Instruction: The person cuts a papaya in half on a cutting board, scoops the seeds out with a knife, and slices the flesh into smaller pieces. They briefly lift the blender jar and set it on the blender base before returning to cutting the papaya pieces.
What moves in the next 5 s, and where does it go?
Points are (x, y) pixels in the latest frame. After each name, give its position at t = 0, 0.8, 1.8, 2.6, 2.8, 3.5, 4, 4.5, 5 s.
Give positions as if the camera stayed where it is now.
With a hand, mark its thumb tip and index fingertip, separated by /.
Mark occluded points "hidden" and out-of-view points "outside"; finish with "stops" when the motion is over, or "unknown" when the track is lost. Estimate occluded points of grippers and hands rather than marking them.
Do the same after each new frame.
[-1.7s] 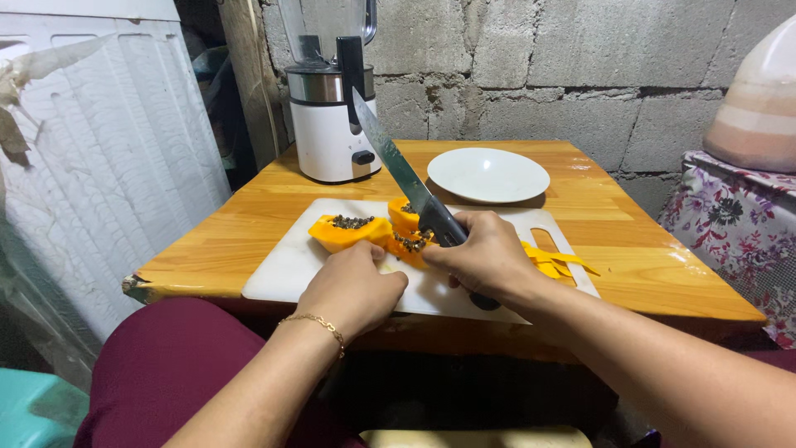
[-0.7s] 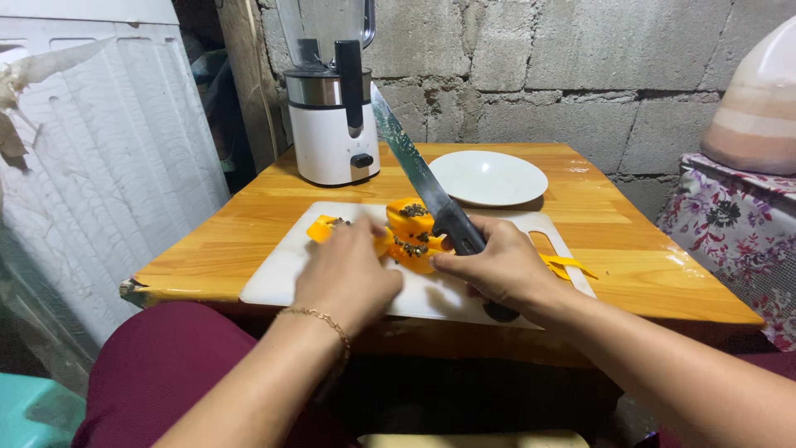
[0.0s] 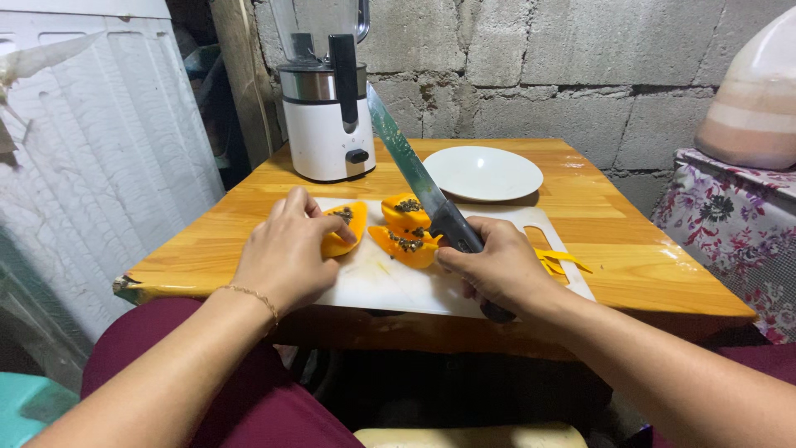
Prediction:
black-handled kitchen knife: (435, 205) (439, 205) (497, 203) (500, 202) (501, 202) (501, 206) (506, 211) (488, 263) (503, 313)
thin papaya wedge: (405, 248) (402, 248) (447, 263) (440, 270) (442, 270) (442, 268) stops
left hand: (330, 264)/(349, 239) (362, 257)/(369, 242) (422, 298)/(409, 261) (402, 285)/(403, 279) (414, 270)/(402, 258) (417, 270)/(427, 248) (432, 261)/(438, 242) (424, 288)/(396, 250) (418, 291)/(396, 265)
right hand: (435, 254)/(442, 252) (437, 247)/(442, 250) (499, 242)/(500, 245) (502, 243)/(504, 247) (501, 243)/(503, 247) (500, 249)/(505, 254) (507, 256)/(510, 266) (512, 308)/(508, 273) (527, 356)/(518, 312)

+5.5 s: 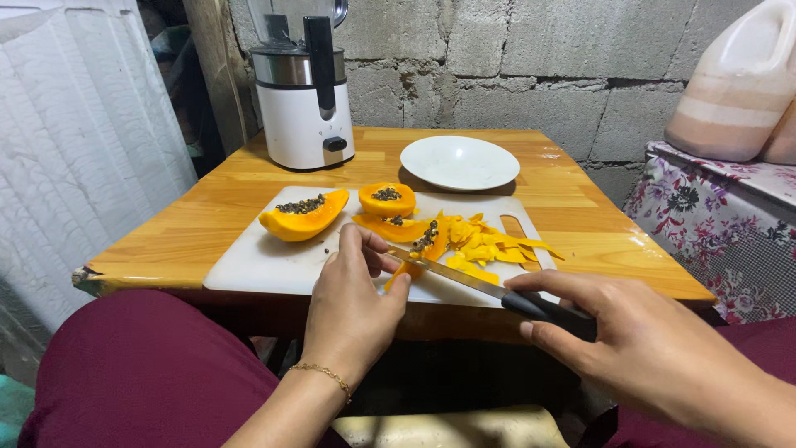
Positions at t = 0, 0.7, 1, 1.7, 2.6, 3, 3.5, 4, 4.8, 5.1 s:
black-handled kitchen knife: (495, 291) (507, 280) (513, 277) (521, 271) (533, 295) (542, 288) (552, 278) (559, 285) (577, 282) (583, 267)
left hand: (403, 276)/(377, 252) (403, 277)/(377, 254) (404, 277)/(378, 254) (422, 266)/(392, 231) (431, 253)/(392, 220) (429, 252)/(394, 222) (432, 252)/(398, 221) stops
right hand: (517, 327)/(508, 282) (537, 325)/(535, 270) (548, 317)/(543, 272) (548, 318)/(547, 283) (564, 342)/(560, 300) (577, 334)/(575, 280) (590, 328)/(592, 285) (592, 329)/(591, 279) (618, 328)/(608, 271) (627, 322)/(625, 275)

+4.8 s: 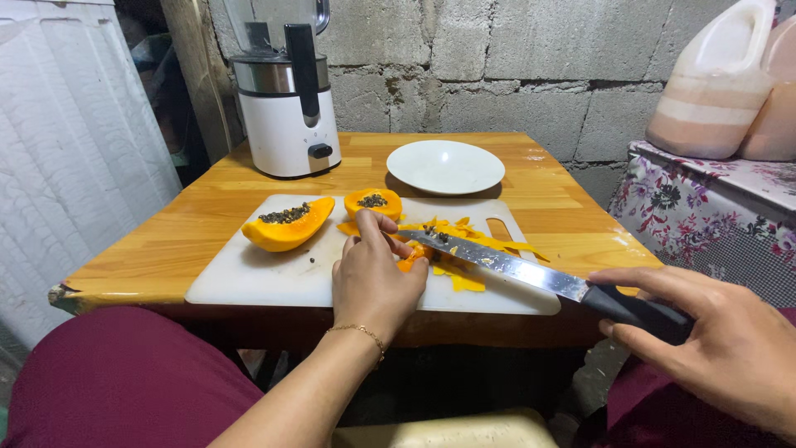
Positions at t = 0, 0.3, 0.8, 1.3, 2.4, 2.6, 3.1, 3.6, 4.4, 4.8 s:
black-handled kitchen knife: (562, 285) (568, 270) (576, 280) (589, 264) (576, 275) (572, 277) (575, 273) (574, 270) (570, 265) (556, 276)
left hand: (422, 262)/(389, 229) (421, 262)/(389, 232) (421, 266)/(399, 234) (430, 258)/(391, 217) (441, 269)/(429, 187) (444, 275)/(436, 193) (424, 258)/(398, 195) (432, 266)/(423, 198) (420, 269)/(391, 208) (425, 266)/(405, 203)
right hand: (604, 329)/(592, 274) (612, 323)/(609, 277) (629, 323)/(616, 281) (640, 308)/(628, 267) (619, 314)/(614, 292) (616, 311)/(613, 301) (617, 292)/(618, 292) (606, 282)/(614, 284) (605, 278)/(609, 281) (595, 287)/(601, 317)

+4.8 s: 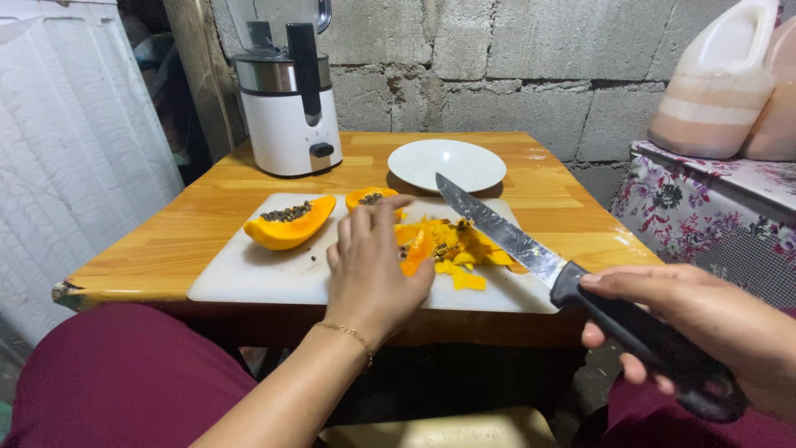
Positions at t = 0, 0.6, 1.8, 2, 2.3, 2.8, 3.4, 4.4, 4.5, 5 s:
black-handled kitchen knife: (556, 274) (541, 282) (497, 236) (495, 237) (494, 237) (507, 255) stops
thin papaya wedge: (419, 250) (422, 250) (419, 248) (420, 251) (415, 255) (413, 273) hidden hidden hidden hidden
clear blender jar: (276, 22) (276, 22) (276, 22) (276, 22) (276, 22) (276, 22) (276, 22) outside outside outside
left hand: (426, 264)/(406, 201) (423, 266)/(424, 237) (410, 260)/(402, 221) (410, 258)/(401, 217) (400, 243)/(391, 202) (373, 186)/(348, 136) (315, 151)/(286, 121) (256, 57)/(255, 51) (255, 54)/(252, 50) (276, 62)/(227, 46)
right hand: (595, 285)/(601, 316) (586, 290)/(573, 312) (522, 262)/(527, 238) (517, 267)/(512, 234) (511, 252)/(512, 229) (457, 185)/(455, 187) (359, 128)/(381, 118) (288, 28)/(353, 2) (287, 25)/outside (279, 31)/outside

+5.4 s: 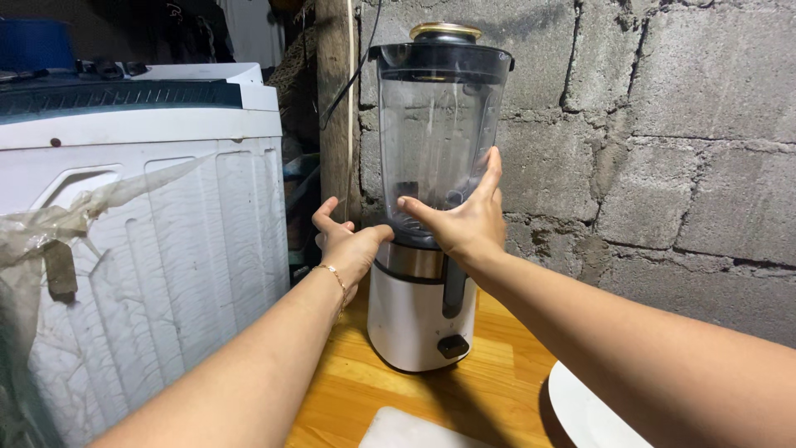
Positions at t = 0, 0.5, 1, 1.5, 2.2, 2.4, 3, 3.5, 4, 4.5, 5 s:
clear blender jar: (438, 147) (429, 136) (422, 134) (418, 133) (421, 132) (421, 132) (461, 94) (585, 159) (543, 229) (523, 265) (520, 264)
black blender lid with gold cap: (443, 55) (432, 43) (423, 39) (421, 39) (424, 37) (426, 37) (488, 17) (642, 67) (573, 149) (540, 186) (537, 185)
left hand: (391, 235)/(329, 201) (385, 224)/(324, 193) (381, 221)/(317, 194) (379, 223)/(317, 196) (378, 223)/(319, 198) (378, 222)/(317, 200) (379, 223)/(318, 201) (360, 225)/(296, 205) (380, 282)/(332, 275) (420, 297)/(375, 280) (432, 291)/(386, 268)
right hand: (403, 206)/(504, 147) (430, 172)/(501, 134) (491, 131)/(485, 147) (447, 156)/(445, 159) (474, 134)/(470, 154) (479, 129)/(473, 151) (517, 104)/(508, 130) (635, 192)/(612, 212) (604, 248)/(593, 266) (587, 268)/(589, 275) (587, 268)/(583, 278)

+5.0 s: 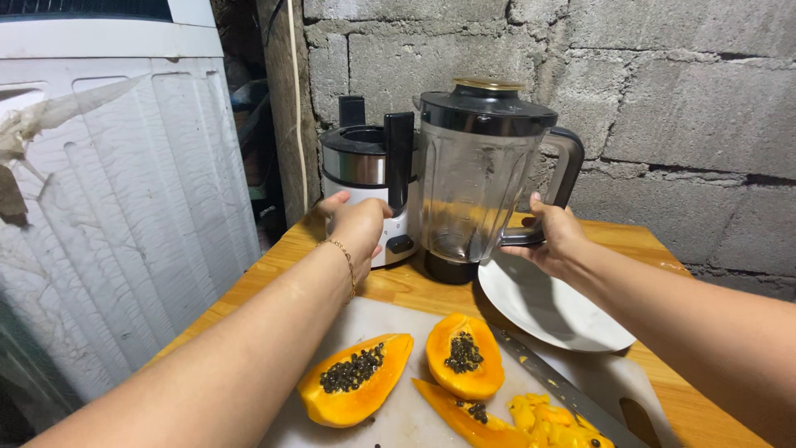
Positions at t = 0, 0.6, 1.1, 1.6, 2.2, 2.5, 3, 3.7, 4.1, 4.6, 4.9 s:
black blender lid with gold cap: (486, 108) (486, 112) (482, 112) (479, 115) (484, 91) (532, 42) (660, 122) (631, 254) (636, 268) (639, 298) (662, 327)
left hand: (387, 212)/(346, 194) (396, 202)/(352, 178) (441, 143)/(402, 110) (451, 128)/(409, 104) (451, 130)/(402, 104) (464, 153)/(415, 115) (558, 260)/(552, 207) (581, 320)/(579, 276) (599, 352)/(587, 273) (558, 375)/(556, 326) (471, 358)/(476, 327)
right hand: (535, 194)/(533, 205) (529, 199)/(528, 208) (599, 145)/(587, 119) (480, 104)/(511, 51) (498, 72)/(547, 43) (566, 10)/(614, 16) (707, 91)/(743, 127) (648, 239)/(724, 249) (647, 252)/(728, 253) (645, 283)/(700, 264) (605, 424)/(609, 387)

